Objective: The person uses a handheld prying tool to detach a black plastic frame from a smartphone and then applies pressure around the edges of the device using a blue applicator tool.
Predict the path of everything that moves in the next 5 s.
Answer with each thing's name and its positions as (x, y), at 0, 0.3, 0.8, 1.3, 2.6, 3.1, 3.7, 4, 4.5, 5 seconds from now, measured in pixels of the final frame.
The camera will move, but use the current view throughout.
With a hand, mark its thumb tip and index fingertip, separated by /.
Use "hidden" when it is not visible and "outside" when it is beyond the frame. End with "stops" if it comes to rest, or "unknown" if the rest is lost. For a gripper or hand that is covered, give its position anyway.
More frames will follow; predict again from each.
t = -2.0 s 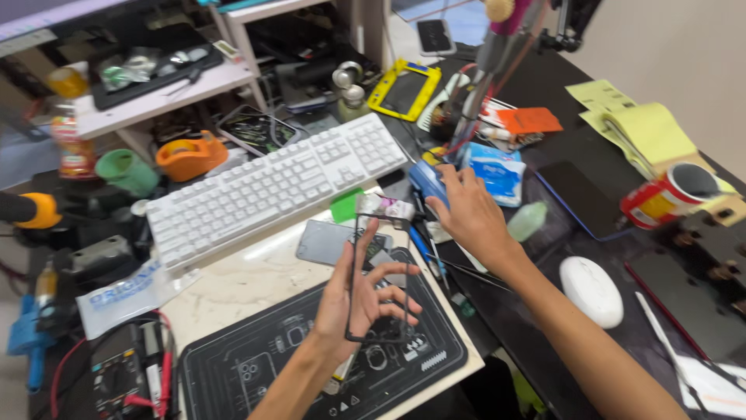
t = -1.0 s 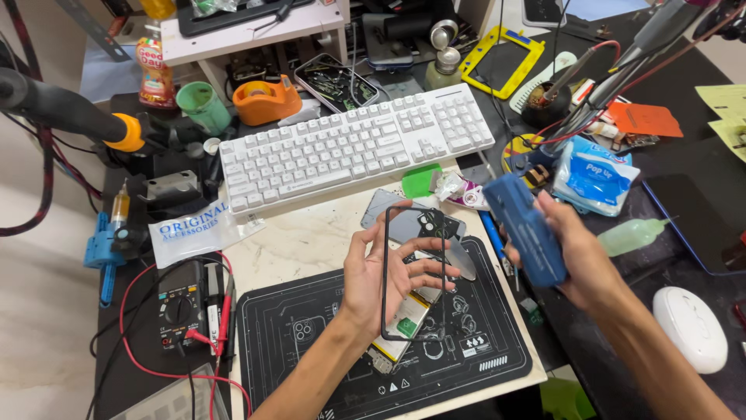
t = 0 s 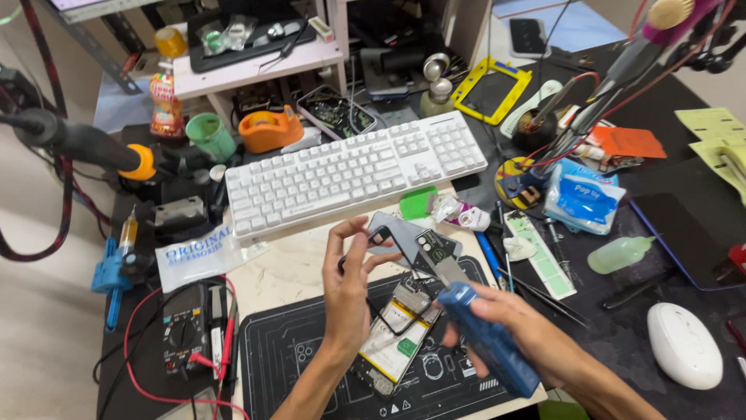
black plastic phone frame: (394, 286) (401, 296) (402, 290) (410, 295) (405, 298) stops
blue rotary tool with metal rod: (487, 338) (480, 346) (485, 330) (472, 322) (466, 321) (462, 327) stops
left hand: (363, 237)/(371, 222) (386, 246)/(378, 220) (371, 243)/(368, 220) (383, 247)/(391, 223) (407, 263)/(400, 232) (405, 260)/(402, 234) (406, 260)/(403, 234) (407, 261)/(402, 234) (408, 262)/(402, 235) (414, 265)/(408, 239)
right hand: (475, 302)/(442, 304) (459, 318)/(432, 307) (460, 310)/(447, 298) (453, 300)/(441, 293) (439, 332)/(459, 296) (437, 341)/(456, 299) (439, 349)/(450, 303) (436, 350)/(452, 305) (438, 349)/(453, 306) (437, 343)/(452, 300)

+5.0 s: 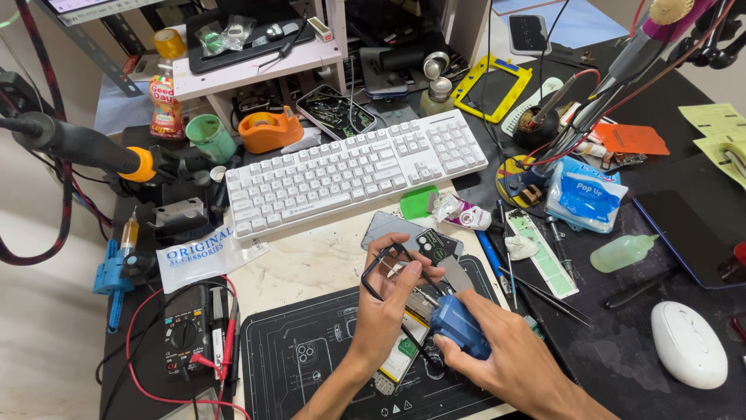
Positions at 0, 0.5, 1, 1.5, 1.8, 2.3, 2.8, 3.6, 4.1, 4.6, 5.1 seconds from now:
black plastic phone frame: (408, 301) (409, 302) (404, 301) (419, 325) (431, 333) (551, 371) (570, 379) (576, 382) (587, 386) (588, 387) (591, 366)
blue rotary tool with metal rod: (462, 327) (461, 329) (452, 342) (493, 325) (503, 333) (542, 321) (563, 328) (581, 327) (597, 331) (595, 332) (617, 318)
left hand: (414, 264)/(409, 238) (414, 263)/(409, 238) (410, 262)/(410, 239) (418, 270)/(432, 253) (425, 286)/(452, 260) (442, 313)/(448, 263) (433, 292)/(429, 288) (438, 307)/(429, 303) (449, 324)/(439, 320) (447, 331)/(435, 328) (407, 310)/(404, 307)
right hand: (437, 343)/(453, 299) (442, 348)/(453, 304) (434, 363)/(442, 320) (470, 318)/(465, 290) (482, 310)/(455, 293) (510, 305)/(491, 279) (522, 330)/(506, 298) (544, 354)/(522, 318) (576, 368)/(540, 323) (580, 374)/(541, 326) (587, 346)/(559, 279)

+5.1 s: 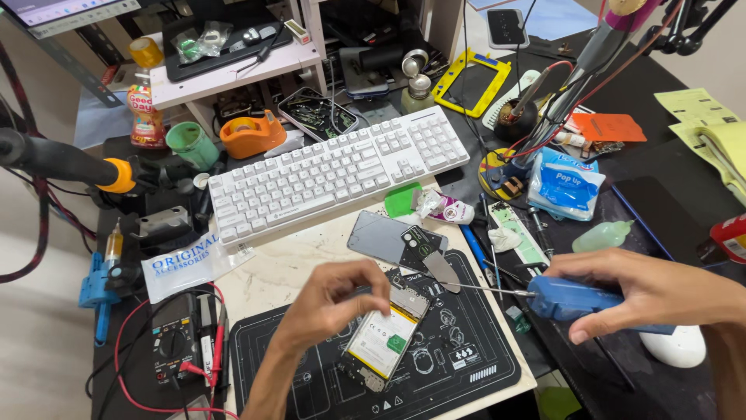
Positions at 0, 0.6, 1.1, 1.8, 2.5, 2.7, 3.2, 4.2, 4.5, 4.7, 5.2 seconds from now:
black plastic phone frame: (569, 354) (544, 362) (545, 371) (543, 370) (540, 372) (544, 374) (548, 374) (524, 370) (528, 370) (533, 371) (540, 374)
blue rotary tool with metal rod: (592, 306) (549, 310) (546, 314) (546, 319) (545, 319) (550, 321) (554, 322) (533, 316) (536, 318) (542, 318) (549, 319)
left hand: (388, 307)/(385, 304) (407, 279)/(409, 277) (413, 291)/(410, 283) (412, 295)/(404, 291) (412, 305)/(402, 304) (415, 311)/(403, 305) (411, 315)/(398, 312) (398, 270)/(395, 278) (402, 274)/(397, 280) (411, 294)/(398, 287) (414, 297)/(402, 291)
right hand: (564, 334)/(537, 270) (513, 338)/(504, 300) (504, 335)/(491, 303) (505, 342)/(486, 310) (512, 349)/(493, 313) (521, 354)/(500, 318) (529, 353)/(508, 317) (493, 327)/(480, 299) (496, 327)/(485, 295) (502, 332)/(487, 303) (510, 340)/(497, 317)

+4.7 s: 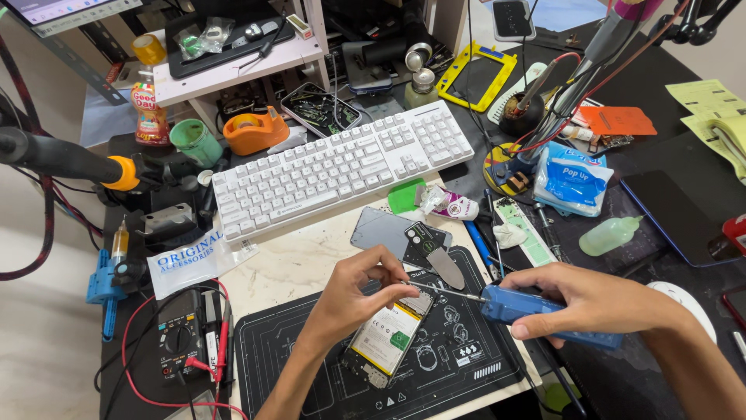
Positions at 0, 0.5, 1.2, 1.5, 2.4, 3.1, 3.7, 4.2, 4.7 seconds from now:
black plastic phone frame: (539, 371) (545, 374) (554, 368) (535, 361) (475, 332) (424, 323) (409, 312) (383, 301) (385, 302)
blue rotary tool with metal rod: (548, 317) (555, 318) (567, 318) (560, 313) (514, 297) (478, 307) (473, 305) (443, 319) (443, 320)
left hand: (414, 292)/(401, 286) (417, 296)/(404, 290) (398, 303)/(383, 295) (336, 242)/(328, 239) (371, 245)/(348, 260) (391, 255)/(428, 239) (371, 249)/(406, 242) (397, 266)/(382, 229) (390, 261)/(385, 233)
right hand: (506, 332)/(491, 302) (515, 340)/(502, 316) (554, 345)/(525, 307) (545, 333)/(518, 283) (517, 297)/(472, 281) (483, 315)/(438, 288) (459, 312)/(437, 274) (425, 334)/(430, 292) (420, 335)/(440, 295)

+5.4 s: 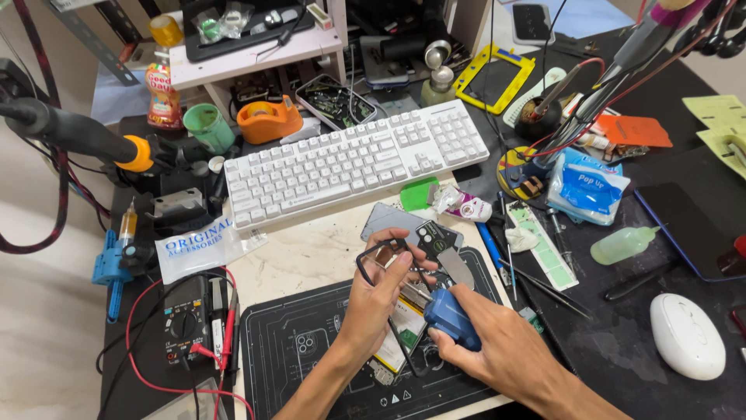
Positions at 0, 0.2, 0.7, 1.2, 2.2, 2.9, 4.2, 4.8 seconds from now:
black plastic phone frame: (401, 301) (403, 305) (400, 306) (409, 314) (445, 353) (475, 363) (508, 372) (505, 370)
blue rotary tool with metal rod: (452, 320) (453, 321) (458, 320) (465, 316) (512, 330) (527, 333) (550, 340) (547, 335)
left hand: (407, 254)/(409, 235) (407, 254)/(414, 236) (406, 256)/(417, 241) (416, 264)/(423, 244) (455, 326)/(464, 266) (399, 264)/(401, 261) (402, 292)/(399, 290) (400, 294)/(392, 294)
right hand: (435, 339)/(447, 294) (435, 342)/(449, 298) (442, 343)/(455, 303) (449, 334)/(460, 292) (495, 312)/(462, 300) (493, 308)/(476, 304) (512, 331)/(503, 346) (514, 330)/(502, 346)

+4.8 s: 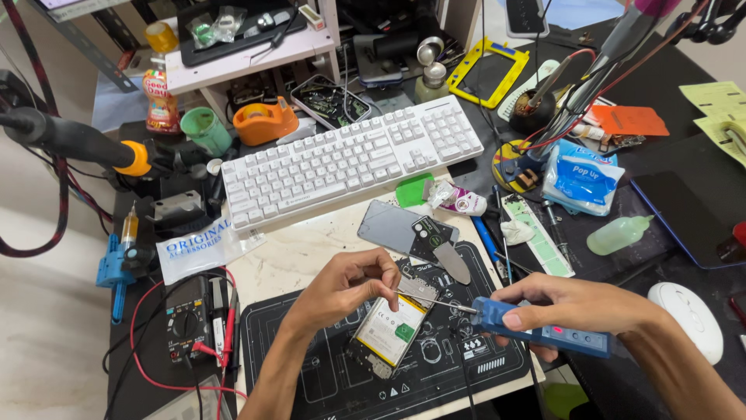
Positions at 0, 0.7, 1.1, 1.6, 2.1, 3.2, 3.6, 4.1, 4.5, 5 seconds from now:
black plastic phone frame: (499, 364) (498, 353) (493, 358) (495, 356) (493, 352) (465, 336) (442, 332) (415, 309) (384, 289) (388, 300)
blue rotary tool with metal rod: (540, 328) (545, 313) (536, 324) (537, 321) (540, 318) (537, 298) (522, 295) (502, 296) (490, 289) (480, 294)
left hand: (393, 292)/(386, 292) (377, 253)/(383, 252) (404, 284)/(406, 280) (398, 276)/(396, 273) (382, 254)/(383, 257) (368, 244)/(359, 239) (399, 254)/(449, 268) (427, 281)/(445, 243) (362, 235)/(401, 217) (371, 240)/(418, 234)
right hand: (507, 324)/(496, 340) (514, 294)/(495, 305) (500, 314)/(491, 327) (494, 313)/(490, 328) (499, 305)/(499, 328) (537, 267)/(492, 281) (530, 258)/(478, 272) (490, 284)/(464, 263) (474, 307)/(466, 281) (457, 312)/(469, 268)

